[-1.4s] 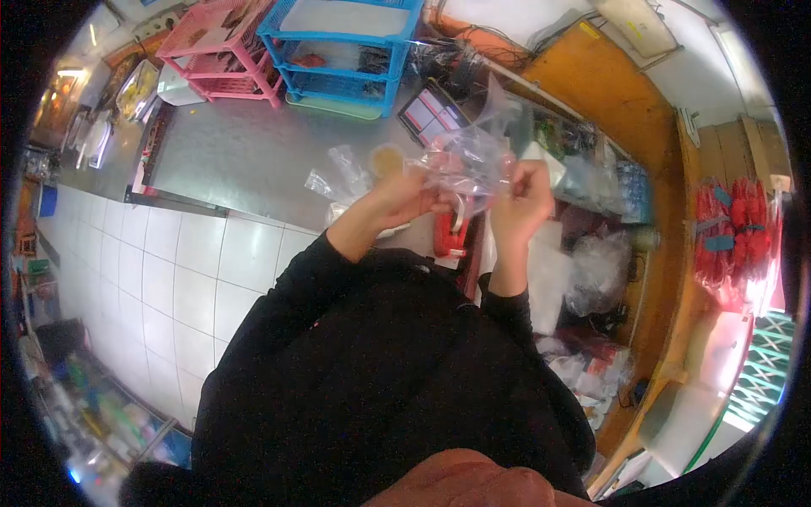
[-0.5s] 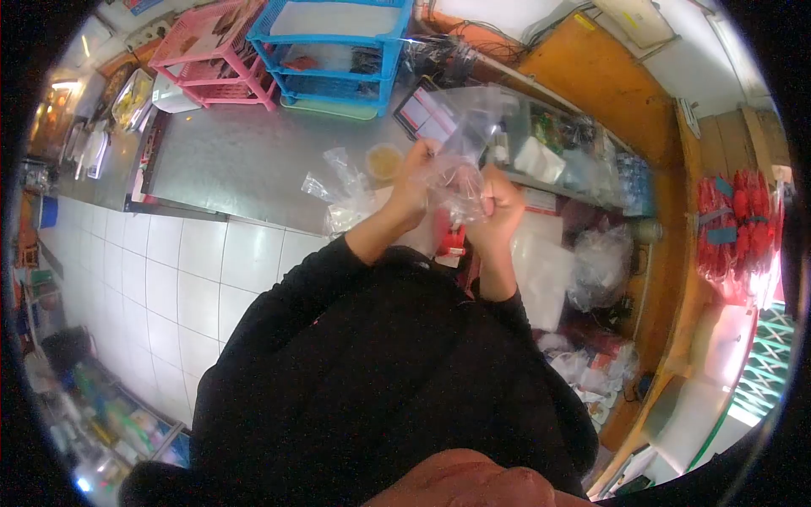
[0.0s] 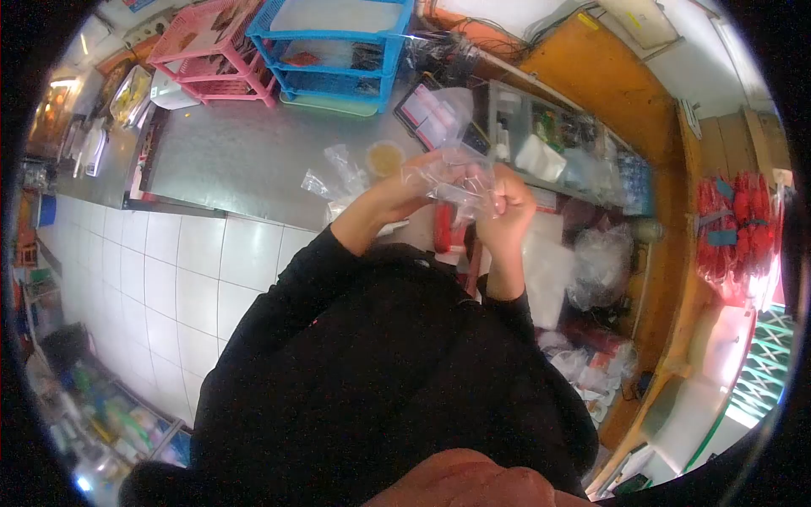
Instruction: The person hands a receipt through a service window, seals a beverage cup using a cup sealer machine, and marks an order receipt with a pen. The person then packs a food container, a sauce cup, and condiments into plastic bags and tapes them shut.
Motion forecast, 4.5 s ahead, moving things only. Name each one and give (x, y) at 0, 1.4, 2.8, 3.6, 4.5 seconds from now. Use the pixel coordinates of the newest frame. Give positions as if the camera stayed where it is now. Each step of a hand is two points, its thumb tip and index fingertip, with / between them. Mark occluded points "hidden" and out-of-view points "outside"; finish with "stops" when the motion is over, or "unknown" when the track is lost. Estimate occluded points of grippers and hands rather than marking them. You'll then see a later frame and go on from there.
clear plastic bag: (454, 167) (314, 165) (296, 161) (289, 142) (295, 201)
cup of yellow sauce: (384, 158) hidden (315, 149) (267, 142) (275, 195)
left hand: (457, 164)/(471, 160) (283, 160)/(306, 134) (274, 172)/(268, 139) (235, 135)/(223, 94) (270, 196)/(267, 193)
right hand: (473, 180)/(504, 205) (360, 149)/(349, 119) (342, 166)/(364, 129) (305, 157)/(339, 107) (302, 200)/(313, 170)

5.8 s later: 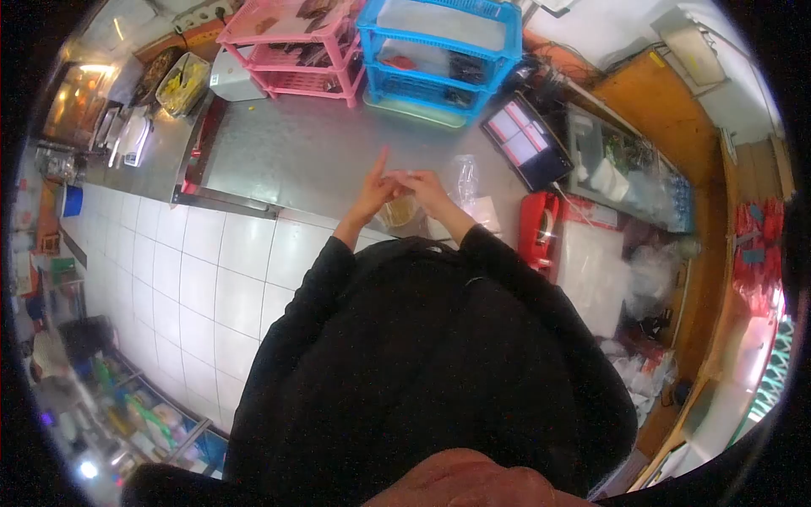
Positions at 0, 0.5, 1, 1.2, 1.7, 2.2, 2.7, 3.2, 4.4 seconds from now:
clear plastic bag: (400, 208) (400, 204) (395, 200) (398, 198) (391, 191) (391, 189) (398, 186) (402, 185) (409, 184)
left hand: (397, 177)/(395, 155) (403, 181)/(398, 159) (397, 181)/(401, 183) (377, 167)/(385, 166) (371, 167)/(375, 164) (370, 166)/(364, 172) (408, 179)/(404, 166) (406, 175)/(404, 170) (417, 179)/(410, 174)
right hand: (400, 176)/(391, 178) (406, 168)/(402, 175) (413, 180)/(409, 180) (411, 184)/(405, 180) (416, 180)/(411, 171) (414, 177)/(413, 167) (410, 170)/(416, 161) (414, 169)/(417, 153) (416, 170)/(417, 166)

